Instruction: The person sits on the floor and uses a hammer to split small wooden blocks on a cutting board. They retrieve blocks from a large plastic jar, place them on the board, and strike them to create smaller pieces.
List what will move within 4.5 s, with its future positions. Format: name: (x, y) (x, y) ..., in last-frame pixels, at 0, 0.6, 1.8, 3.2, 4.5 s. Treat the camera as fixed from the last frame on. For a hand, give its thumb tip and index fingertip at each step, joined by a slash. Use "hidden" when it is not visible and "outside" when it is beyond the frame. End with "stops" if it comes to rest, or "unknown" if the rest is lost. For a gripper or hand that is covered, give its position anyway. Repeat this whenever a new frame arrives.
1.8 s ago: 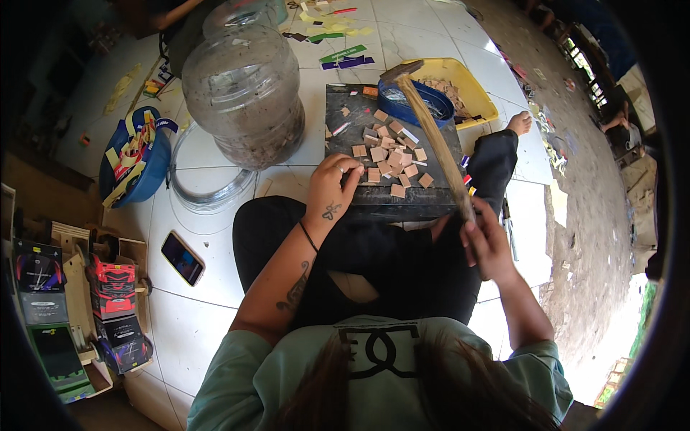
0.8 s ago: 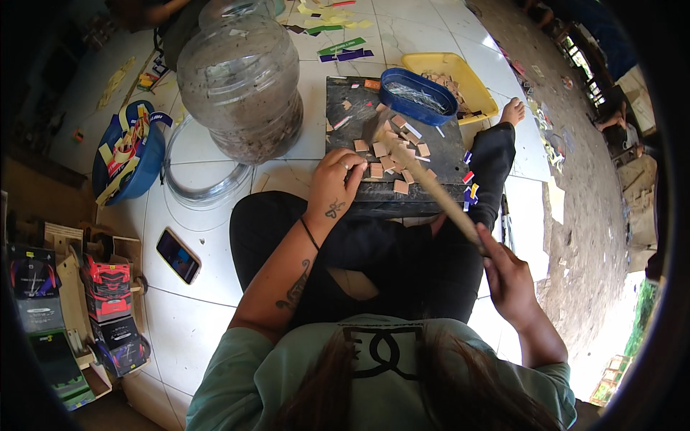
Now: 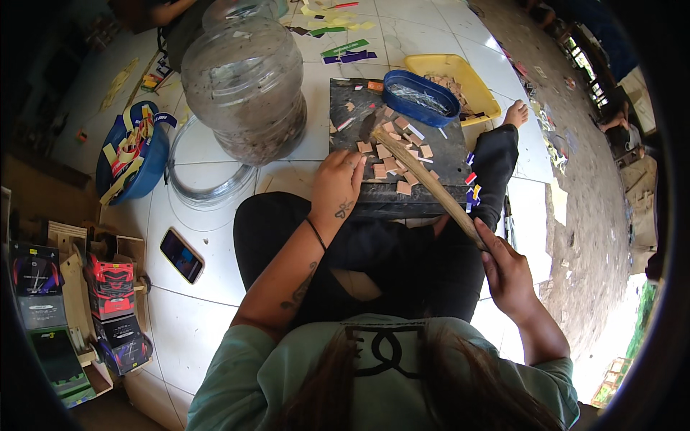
wooden-handled hammer: (426, 178) (422, 181) (461, 161) (454, 171) (454, 171)
left hand: (363, 160)/(360, 159) (364, 162)/(361, 158) (361, 163)/(360, 156) (361, 140)/(364, 131) (357, 148)/(356, 142)
right hand: (485, 257)/(479, 220) (487, 258)/(477, 221) (498, 231)/(500, 199) (430, 112)/(435, 105) (363, 134)/(366, 134)

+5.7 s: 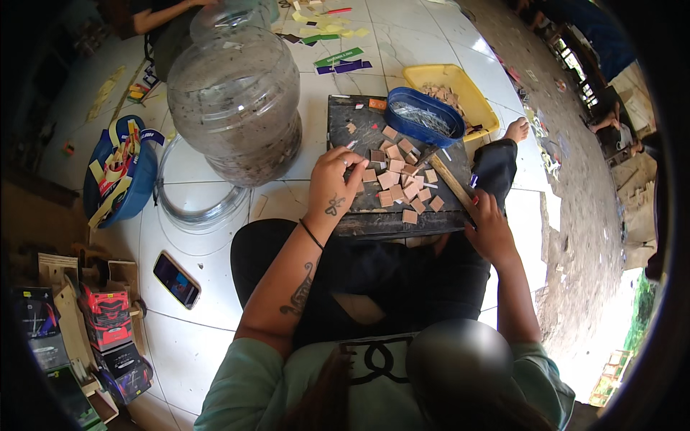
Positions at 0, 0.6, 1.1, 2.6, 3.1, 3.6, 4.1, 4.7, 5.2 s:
wooden-handled hammer: (454, 185) (443, 180) (428, 178) (486, 235) hidden hidden hidden (452, 186) (441, 212)
short metal wire pin: (364, 161) hidden hidden (402, 210) (410, 216) (398, 215) (414, 200) hidden hidden
left hand: (363, 161)/(359, 162) (360, 159)/(355, 160) (362, 159)/(357, 162) (401, 215)/(400, 217) (405, 225)/(408, 239) (394, 234)/(394, 249) (407, 216)/(405, 215) (374, 190)/(368, 188) (370, 190)/(365, 188)
right hand: (468, 225)/(475, 192) (475, 228)/(470, 200) (462, 229)/(459, 191) (410, 196)/(408, 194) (421, 206)/(418, 208) (416, 197)/(412, 205) (422, 185)/(421, 191) (475, 243)/(485, 216) (478, 274)/(479, 239)

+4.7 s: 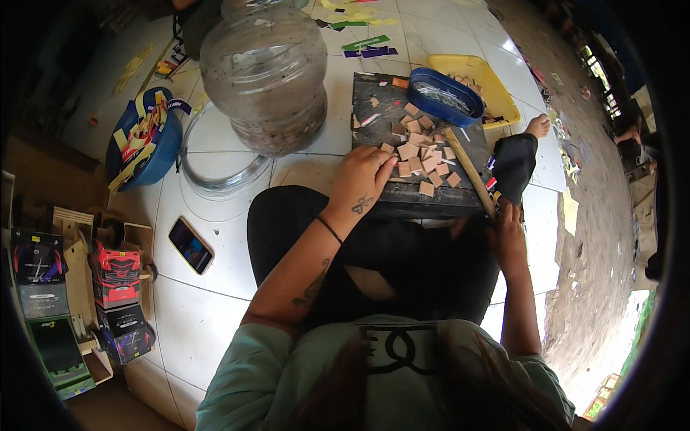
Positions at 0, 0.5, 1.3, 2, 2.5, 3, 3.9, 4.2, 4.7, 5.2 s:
wooden-handled hammer: (470, 170) (457, 187) (454, 189) (463, 172) (424, 210) (422, 210) (455, 182) (458, 180) (449, 197) (450, 199)
short metal wire pin: hidden hidden hidden hidden (364, 179) (364, 180) hidden hidden hidden (395, 178)
left hand: (393, 161)/(388, 160) (389, 161)/(385, 159) (387, 164)/(385, 163) (390, 163)/(391, 151) (356, 188)/(352, 186) (356, 188)/(351, 186) (370, 159)/(368, 155) (381, 169)/(379, 167) (386, 174)/(382, 174) (386, 174)/(382, 174)
right hand: (490, 229)/(501, 201) (492, 252)/(494, 214) (500, 255)/(497, 216) (498, 246)/(501, 208) (464, 268)/(459, 234) (463, 267)/(456, 234) (487, 243)/(487, 209) (488, 244)/(488, 209) (489, 266)/(490, 231) unknown

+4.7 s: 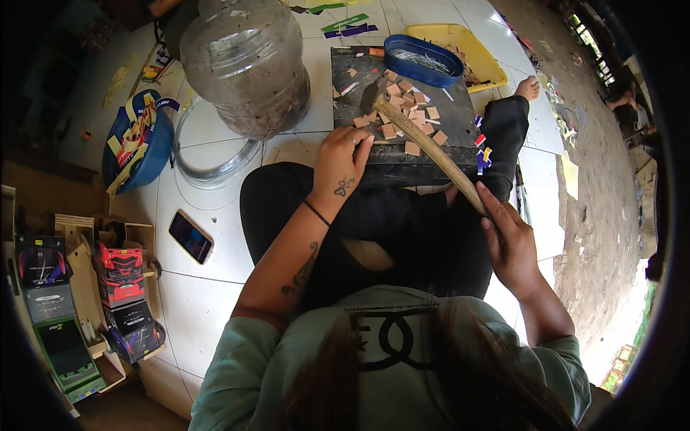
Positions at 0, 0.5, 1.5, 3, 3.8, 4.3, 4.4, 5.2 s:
wooden-handled hammer: (436, 154) (437, 157) (440, 162) (434, 177) (416, 181) (433, 170) (431, 174) (451, 152)
short metal wire pin: hidden (380, 142) (381, 156) (370, 150) (359, 155) (365, 142) (363, 143) (369, 147)
left hand: (370, 139)/(366, 140) (370, 139)/(367, 139) (368, 160)/(363, 149) (356, 164)/(356, 157) (352, 167)/(352, 154) (350, 151)/(347, 139) (348, 151)/(346, 142) (341, 163)/(351, 150)

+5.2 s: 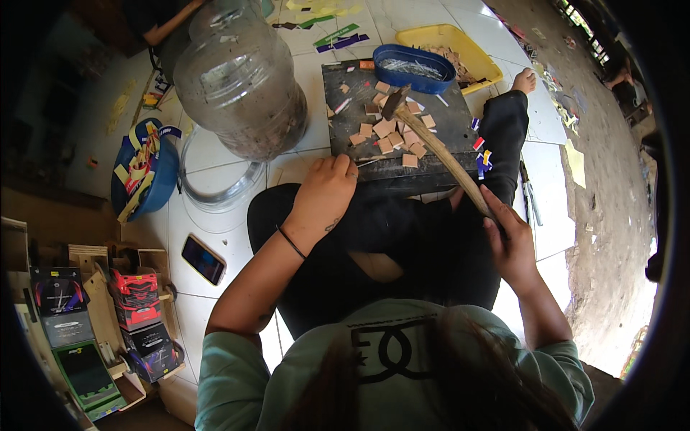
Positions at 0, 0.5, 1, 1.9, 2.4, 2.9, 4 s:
wooden-handled hammer: (448, 161) (455, 151) (443, 163) (463, 146) (462, 146) (474, 156) (474, 156)
short metal wire pin: (368, 163) (380, 157) hidden hidden (368, 157) hidden hidden
small square wooden block: (357, 139) (357, 139) hidden hidden (389, 174) hidden hidden
left hand: (341, 181)/(350, 167) (375, 158)/(369, 151) (376, 153)/(367, 157) (374, 153)/(364, 158) (380, 164)/(378, 168) (408, 149)/(409, 129) (382, 110)/(377, 104)
right hand: (488, 220)/(483, 186) (495, 220)/(492, 186) (496, 228)/(489, 187) (504, 217)/(502, 178) (487, 185)/(493, 158) (482, 65)/(480, 64) (411, 65)/(413, 66)

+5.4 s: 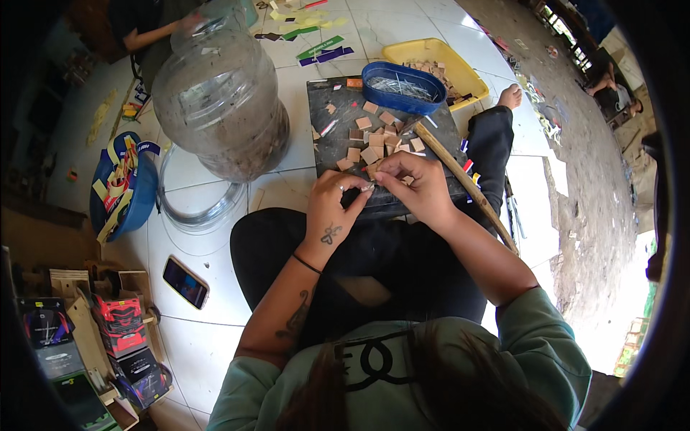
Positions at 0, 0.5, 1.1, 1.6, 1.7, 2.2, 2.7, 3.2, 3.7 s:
wooden-handled hammer: (465, 180) (465, 180) (465, 180) (465, 180) (465, 180) (457, 170) (450, 203) (452, 207) (446, 212)
right hand: (379, 175)/(381, 171) (376, 178)/(379, 174) (376, 178)/(379, 173) (373, 183)/(376, 176) (370, 184)/(372, 175) (484, 218)/(490, 190) (497, 276)/(498, 242) (497, 280)/(499, 247) (491, 279)/(490, 248)

